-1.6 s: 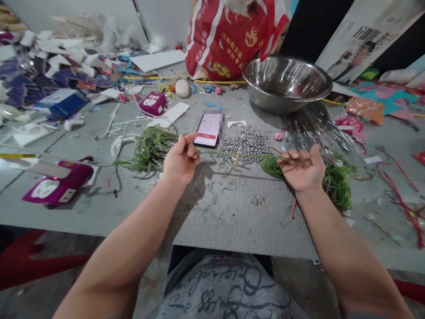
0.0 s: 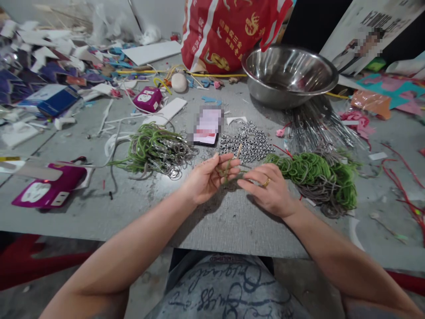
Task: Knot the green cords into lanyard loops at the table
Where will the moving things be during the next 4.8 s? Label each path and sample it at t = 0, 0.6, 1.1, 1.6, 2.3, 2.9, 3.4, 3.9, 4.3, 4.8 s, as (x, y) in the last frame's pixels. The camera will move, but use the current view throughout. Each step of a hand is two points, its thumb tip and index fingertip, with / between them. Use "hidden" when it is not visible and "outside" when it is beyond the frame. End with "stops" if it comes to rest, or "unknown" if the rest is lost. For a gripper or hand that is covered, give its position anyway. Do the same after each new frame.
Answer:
green cord: (232, 172) (233, 184) (244, 172) (239, 173) (240, 172) (234, 183) (236, 177) (250, 177) (249, 171) (239, 178)
left hand: (218, 155)/(233, 157) (232, 164)/(244, 167) (239, 175)/(249, 181) (233, 167)/(242, 175) (230, 162)/(228, 175) (225, 161)/(241, 164) (228, 164)/(238, 162) (247, 180)/(249, 183) (225, 177)/(221, 186) (209, 170)/(199, 180)
right hand: (250, 183)/(236, 185) (243, 181)/(241, 183) (260, 165)/(259, 168) (240, 182)/(241, 187) (235, 191)/(234, 189) (234, 195)/(232, 177) (236, 191)/(231, 187) (262, 167)/(256, 172) (295, 145)/(292, 153) (269, 166)/(271, 172)

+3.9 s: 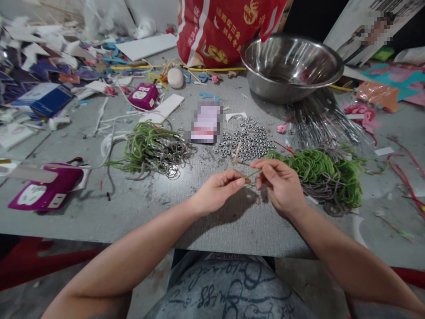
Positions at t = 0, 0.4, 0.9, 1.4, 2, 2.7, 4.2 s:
green cord: (250, 176) (249, 170) (239, 177) (242, 168) (243, 180) stops
grey cord: hidden hidden hidden hidden hidden (301, 180) (247, 179)
left hand: (247, 179)/(249, 182) (224, 176)/(220, 185) (208, 169)/(198, 180) (206, 166)/(199, 172) (212, 161)/(218, 160) (224, 167)/(228, 165) (236, 172)/(234, 182)
right hand: (263, 165)/(256, 170) (297, 142)/(294, 150) (270, 163)/(272, 170) (275, 160)/(276, 166) (327, 164)/(322, 163) (288, 170)/(291, 174) (251, 186)/(243, 177)

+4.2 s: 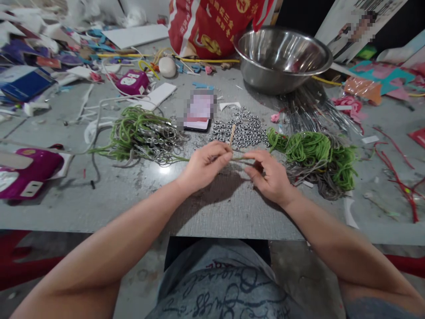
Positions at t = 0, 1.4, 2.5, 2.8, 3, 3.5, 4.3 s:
grey cord: (240, 163) (236, 175) (222, 162) (234, 159) (236, 159) (241, 154) (239, 152)
left hand: (229, 155)/(227, 166) (237, 165)/(229, 178) (219, 139)/(239, 139) (226, 144)/(245, 141) (228, 145)/(246, 140) (219, 140)/(233, 142) (194, 122)/(233, 133)
right hand: (245, 169)/(236, 162) (244, 171)/(247, 176) (253, 158)/(247, 162) (255, 157)/(250, 161) (251, 166)/(247, 174) (270, 149)/(266, 158) (262, 154)/(259, 161)

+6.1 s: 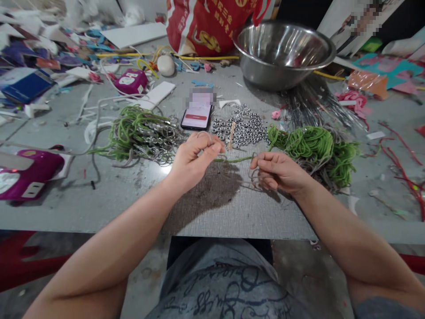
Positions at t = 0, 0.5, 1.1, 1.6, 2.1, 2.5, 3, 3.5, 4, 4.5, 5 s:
grey cord: (243, 175) (240, 180) (237, 178) (228, 187) (245, 180) (242, 188) (241, 188) (241, 183) (239, 180) (250, 185) (251, 181)
left hand: (220, 146)/(220, 159) (212, 140)/(208, 167) (215, 153)/(224, 129) (186, 118)/(215, 119) (227, 158)/(235, 145) (221, 172)/(226, 175) (212, 178)/(215, 181) (219, 173)/(218, 177) (236, 174)/(234, 178) (245, 185)/(243, 191) (246, 183)/(243, 188)
right hand: (256, 162)/(253, 169) (257, 164)/(252, 172) (259, 168)/(254, 174) (252, 186)/(250, 192) (252, 173)/(249, 179) (249, 180)/(249, 185) (247, 180)/(247, 186) (246, 178)/(247, 184) (243, 167)/(241, 174) (237, 172)/(240, 183) (254, 189)/(236, 179)

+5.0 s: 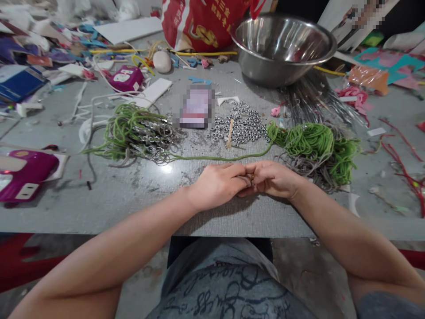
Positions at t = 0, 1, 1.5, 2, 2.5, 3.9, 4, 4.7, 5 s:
green cord: (227, 159) (227, 159) (227, 159) (227, 159) (227, 159) (234, 155) (234, 154) (217, 134) (219, 136)
grey cord: (250, 180) (211, 135) (229, 141) (234, 153) (227, 184) (245, 194) stops
left hand: (245, 182)/(243, 187) (109, 85)/(123, 90) (132, 76)/(149, 126) (175, 109)/(174, 128) (210, 140)/(202, 148) (230, 148)/(230, 151) (233, 147)/(228, 158) (212, 92)/(228, 112) (212, 99)/(230, 115)
right hand: (253, 187)/(235, 177) (277, 156)/(268, 156) (291, 145)/(290, 149) (296, 174)/(314, 176) (269, 200)/(262, 198) (238, 153)/(240, 158) (237, 145)/(240, 149) (235, 144)/(232, 148) (226, 155)/(225, 157)

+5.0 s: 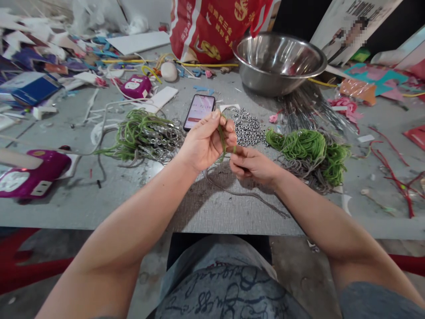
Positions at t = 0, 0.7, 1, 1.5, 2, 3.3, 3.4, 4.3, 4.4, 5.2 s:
green cord: (222, 140) (224, 144) (232, 145) (218, 159) (219, 162) (235, 149) (235, 149) stops
thin silver strip: hidden hidden hidden hidden hidden hidden hidden (272, 92) (273, 93) (262, 114)
left hand: (217, 107)/(232, 122) (199, 97)/(218, 111) (205, 101)/(215, 119) (209, 119)/(209, 133) (220, 137)/(217, 147) (237, 164)/(231, 172) (237, 165)/(231, 172) (235, 162)/(230, 170) stops
right hand: (229, 157)/(227, 159) (230, 158)/(232, 167) (255, 131)/(256, 138) (289, 123)/(291, 122) (273, 131)/(269, 131) (275, 108)/(272, 104) (274, 109)/(272, 106) (278, 105)/(275, 101) (278, 105)/(276, 101) (261, 115)/(265, 111)

